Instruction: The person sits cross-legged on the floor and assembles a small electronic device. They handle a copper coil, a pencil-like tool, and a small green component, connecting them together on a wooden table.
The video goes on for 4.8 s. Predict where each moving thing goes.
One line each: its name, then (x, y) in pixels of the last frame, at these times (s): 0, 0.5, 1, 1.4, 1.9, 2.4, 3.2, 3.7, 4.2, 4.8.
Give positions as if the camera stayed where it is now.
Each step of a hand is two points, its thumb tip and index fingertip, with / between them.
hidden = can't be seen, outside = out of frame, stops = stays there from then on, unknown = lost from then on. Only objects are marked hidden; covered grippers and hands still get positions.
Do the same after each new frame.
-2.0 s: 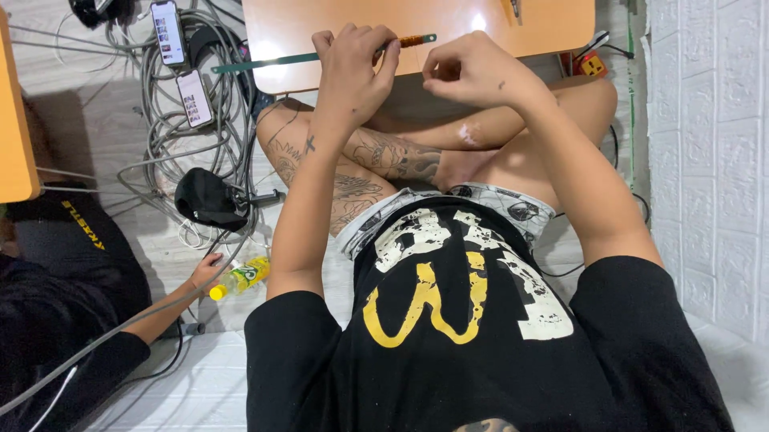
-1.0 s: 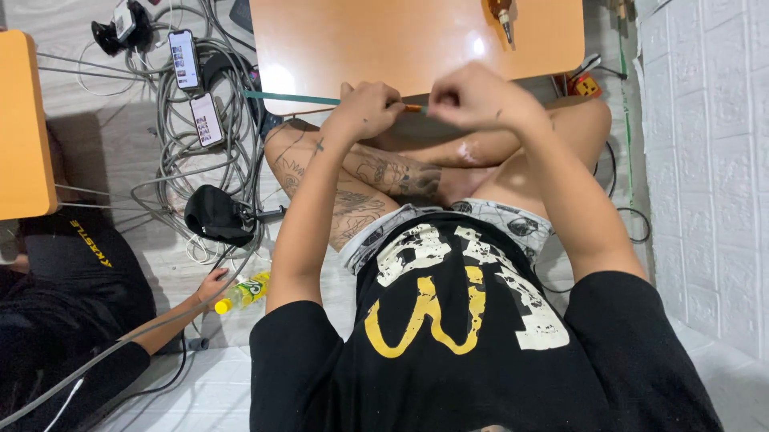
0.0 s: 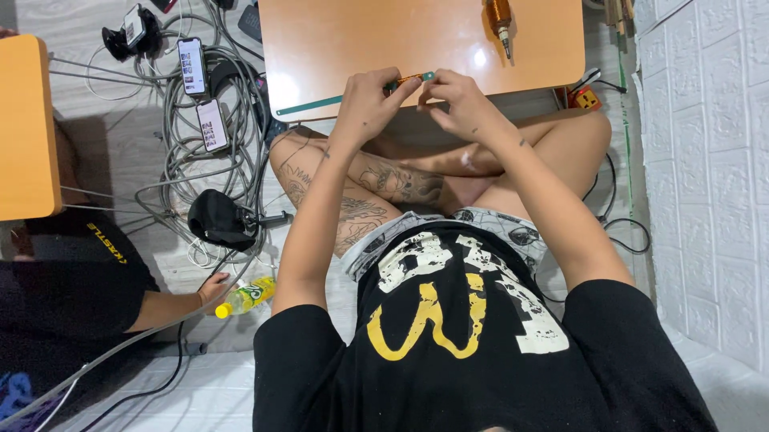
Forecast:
green hacksaw blade wrapped with copper wire: (354, 95) (299, 102) (289, 104) (288, 100) (287, 97) (296, 73) (281, 104) (282, 153) (288, 211) (290, 223)
copper coil motor armature: (500, 17) (500, 17) (491, 19) (488, 21) (488, 18) (486, 10) (486, 16) (488, 73) (488, 139) (487, 148)
orange wooden lap table: (423, 48) (423, 48) (423, 48) (423, 48) (423, 48) (423, 48) (415, 21) (423, 43) (423, 104) (424, 115)
left hand: (417, 79)/(392, 99) (349, 70)/(335, 90) (338, 66)/(327, 79) (336, 61)/(327, 72) (335, 56)/(327, 74) (318, 36)/(308, 37) (316, 52)/(313, 41) (319, 101)/(317, 98) (320, 165)/(320, 169) (320, 174)/(321, 182)
right hand: (425, 106)/(420, 107) (492, 43)/(513, 0) (494, 37)/(506, 12) (493, 35)/(503, 10) (492, 36)/(502, 9) (493, 31)/(500, 4) (496, 37)/(505, 9) (496, 98)/(505, 70) (497, 163)/(504, 135) (496, 171)/(505, 142)

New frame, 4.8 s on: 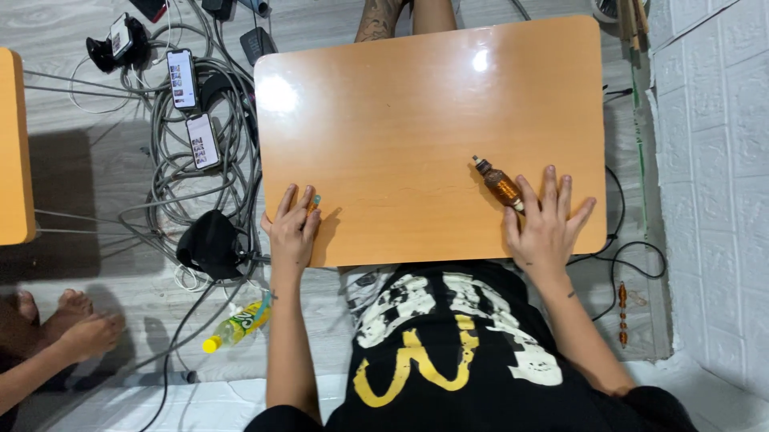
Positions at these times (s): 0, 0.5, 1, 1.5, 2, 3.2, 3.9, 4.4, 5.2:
green hacksaw blade wrapped with copper wire: (286, 260) (309, 223) (346, 189) (341, 170) (359, 120) (338, 125) (333, 126) (341, 128) (338, 106)
copper coil motor armature: (502, 188) (520, 206) (504, 203) (472, 205) stops
left hand: (319, 208)/(320, 215) (324, 169)/(313, 200) (381, 144)/(363, 173) (400, 146)/(374, 158) (413, 100)/(408, 96) (395, 111)/(391, 110) (393, 101)/(384, 101) (408, 128)/(397, 129) (407, 101)/(401, 99)
right hand: (508, 207)/(519, 176) (507, 226)/(524, 185) (497, 225)/(501, 182) (433, 181)/(433, 132) (427, 96)/(426, 97) (413, 116)/(410, 114) (408, 122)/(411, 124) (412, 108)/(418, 114) (415, 109)/(411, 107)

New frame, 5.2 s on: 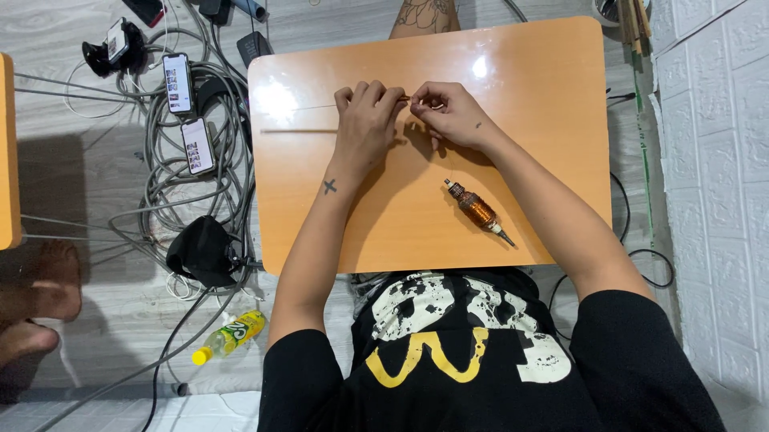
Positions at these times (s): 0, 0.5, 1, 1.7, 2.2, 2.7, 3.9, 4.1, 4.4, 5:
green hacksaw blade wrapped with copper wire: (335, 106) (333, 105) (332, 107) (327, 114) (335, 112) (337, 112) (335, 129) (333, 135) (331, 127) (334, 133)
left hand: (407, 100)/(401, 98) (404, 120)/(395, 119) (407, 107)/(400, 106) (398, 101)/(395, 86) (404, 110)/(405, 86) (410, 112)/(406, 107) (411, 130)/(402, 130) (402, 117)/(397, 110) (396, 109)/(394, 102) (401, 116)/(393, 115)

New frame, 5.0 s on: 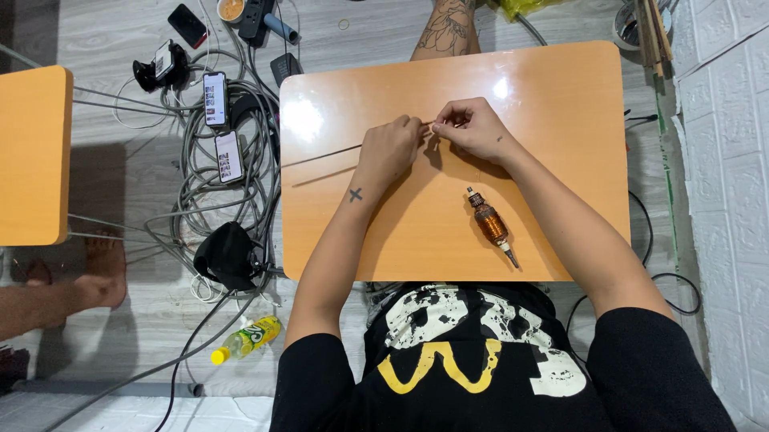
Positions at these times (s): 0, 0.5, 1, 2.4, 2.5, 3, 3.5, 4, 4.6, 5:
green hacksaw blade wrapped with copper wire: (358, 146) (354, 138) (345, 129) (348, 146) (346, 144) (356, 159) (356, 160) (335, 136) (329, 137) (357, 152)
left hand: (422, 132)/(415, 131) (431, 133)/(420, 138) (412, 106)/(406, 113) (420, 125)/(421, 138) (413, 114)/(416, 128) (444, 155)/(419, 169) (429, 162)/(415, 179) (407, 111)/(398, 133) (386, 96)/(388, 110) (434, 140)/(423, 159)
right hand: (436, 125)/(436, 123) (433, 116)/(433, 111) (436, 132)/(437, 133) (444, 142)/(449, 144) (444, 142)/(449, 144) (447, 140)/(451, 144) (436, 123)/(440, 125) (416, 121)/(424, 126) (419, 126)/(423, 124) (420, 113)/(422, 111)

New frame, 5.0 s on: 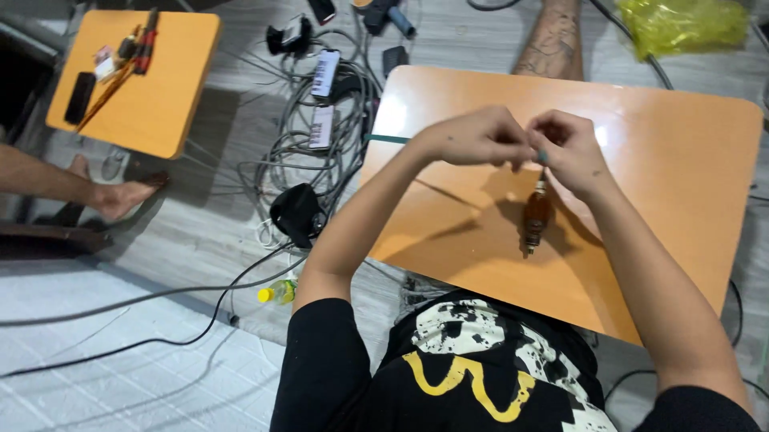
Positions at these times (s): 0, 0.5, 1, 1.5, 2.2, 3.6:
green hacksaw blade wrapped with copper wire: (454, 148) (446, 131) (438, 151) (454, 141) (445, 134) (452, 143)
copper coil motor armature: (537, 212) (537, 212) (537, 212) (537, 212) (537, 212) (563, 200)
left hand: (534, 156)/(517, 171) (531, 119)/(511, 141) (527, 173)/(496, 181) (541, 125)/(510, 147) (526, 145)/(502, 149) (556, 130)/(536, 137)
right hand: (523, 129)/(525, 127) (534, 153)/(537, 156) (538, 156)/(541, 159) (547, 143)/(548, 147) (536, 159)/(538, 160) (532, 200)/(579, 160)

